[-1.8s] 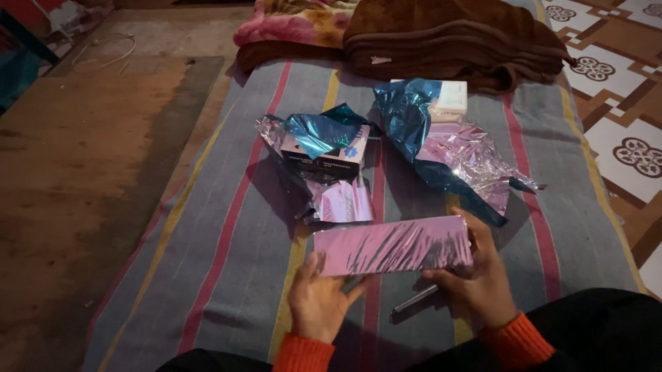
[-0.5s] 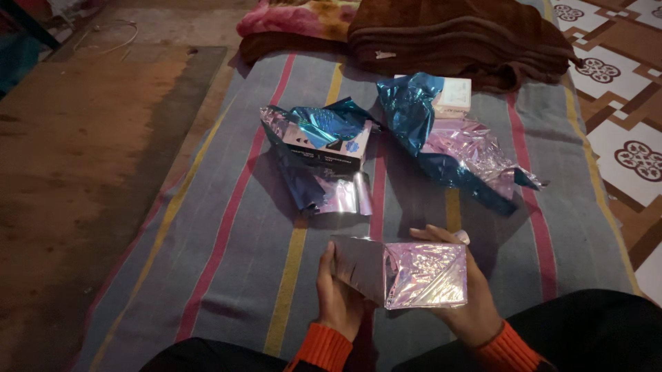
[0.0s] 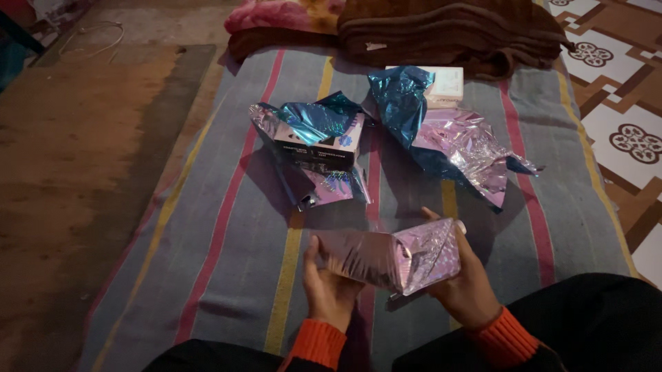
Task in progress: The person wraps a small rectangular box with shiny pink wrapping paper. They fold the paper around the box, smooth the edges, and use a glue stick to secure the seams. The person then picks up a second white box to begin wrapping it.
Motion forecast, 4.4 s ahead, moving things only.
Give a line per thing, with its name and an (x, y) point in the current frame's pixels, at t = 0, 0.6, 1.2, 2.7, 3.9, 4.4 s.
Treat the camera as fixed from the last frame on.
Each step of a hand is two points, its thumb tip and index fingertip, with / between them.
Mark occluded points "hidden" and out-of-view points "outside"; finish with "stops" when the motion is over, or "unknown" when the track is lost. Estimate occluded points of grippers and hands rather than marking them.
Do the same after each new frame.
pink gift-wrapped box: (387, 258) (391, 240) (394, 251) (395, 250) (238, 228) (241, 215)
left hand: (310, 242)/(349, 233) (307, 266)/(316, 228) (319, 256)/(316, 240) (344, 275)/(325, 219) (218, 256)/(218, 263) (309, 234)/(283, 217)
right hand: (414, 282)/(430, 215) (462, 233)/(433, 220) (455, 240)/(452, 207) (448, 269)/(446, 227) (423, 246)/(415, 241) (479, 243)/(474, 223)

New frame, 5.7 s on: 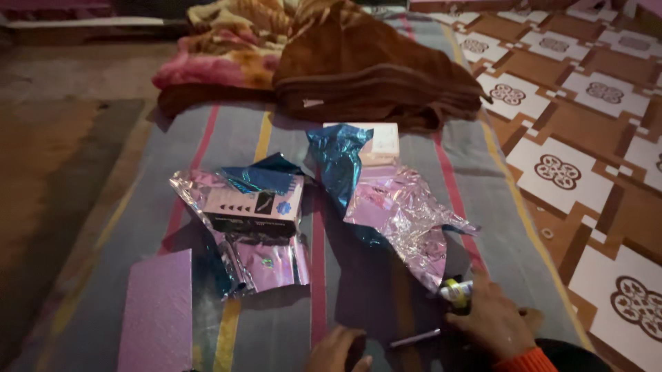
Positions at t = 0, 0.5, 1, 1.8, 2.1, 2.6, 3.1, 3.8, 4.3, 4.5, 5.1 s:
white rectangular box: (376, 143) (376, 143) (376, 143) (342, 143) (351, 196) (354, 335) (328, 354) (335, 367) (315, 347) (325, 347) (325, 347)
pink and blue foil wrapping sheet: (388, 202) (388, 202) (388, 202) (369, 232) (362, 282) (319, 320) (302, 319) (296, 324) (297, 276) (296, 272) (293, 284)
glue bottle with yellow tape roll: (457, 291) (470, 284) (479, 297) stops
left hand: (369, 359)/(360, 331) (362, 320)/(355, 305) (355, 209)/(311, 205) (312, 281)/(320, 276) (304, 334)/(310, 323) outside (246, 335)/(239, 324) (241, 354)/(236, 330) (265, 305)/(249, 271) (273, 308)/(257, 276) (262, 309)/(233, 283)
right hand: (449, 318)/(483, 265) (462, 307)/(492, 262) (418, 202)/(441, 170) (355, 177)/(366, 128) (333, 246)/(365, 233) outside/(365, 307) outside/(337, 321) outside/(345, 335) (301, 358)/(325, 296) (304, 302)/(311, 261) (336, 275)/(338, 242)

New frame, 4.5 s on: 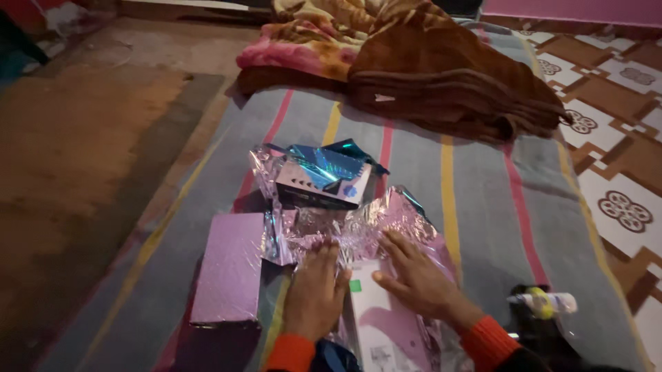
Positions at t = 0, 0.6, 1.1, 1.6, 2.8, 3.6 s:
white rectangular box: (385, 320) (385, 320) (385, 320) (385, 320) (426, 256) (513, 268)
pink and blue foil wrapping sheet: (362, 248) (355, 260) (363, 257) (360, 255) (369, 289) (356, 256)
left hand: (347, 271)/(333, 242) (334, 273)/(309, 246) (350, 266)/(333, 239) (334, 275)/(328, 252) (420, 263)/(432, 250) (389, 210)/(398, 195)
right hand: (377, 272)/(383, 239) (402, 256)/(406, 228) (393, 249)/(397, 222) (390, 267)/(408, 245) (445, 285)/(436, 259) (526, 285)/(551, 235)

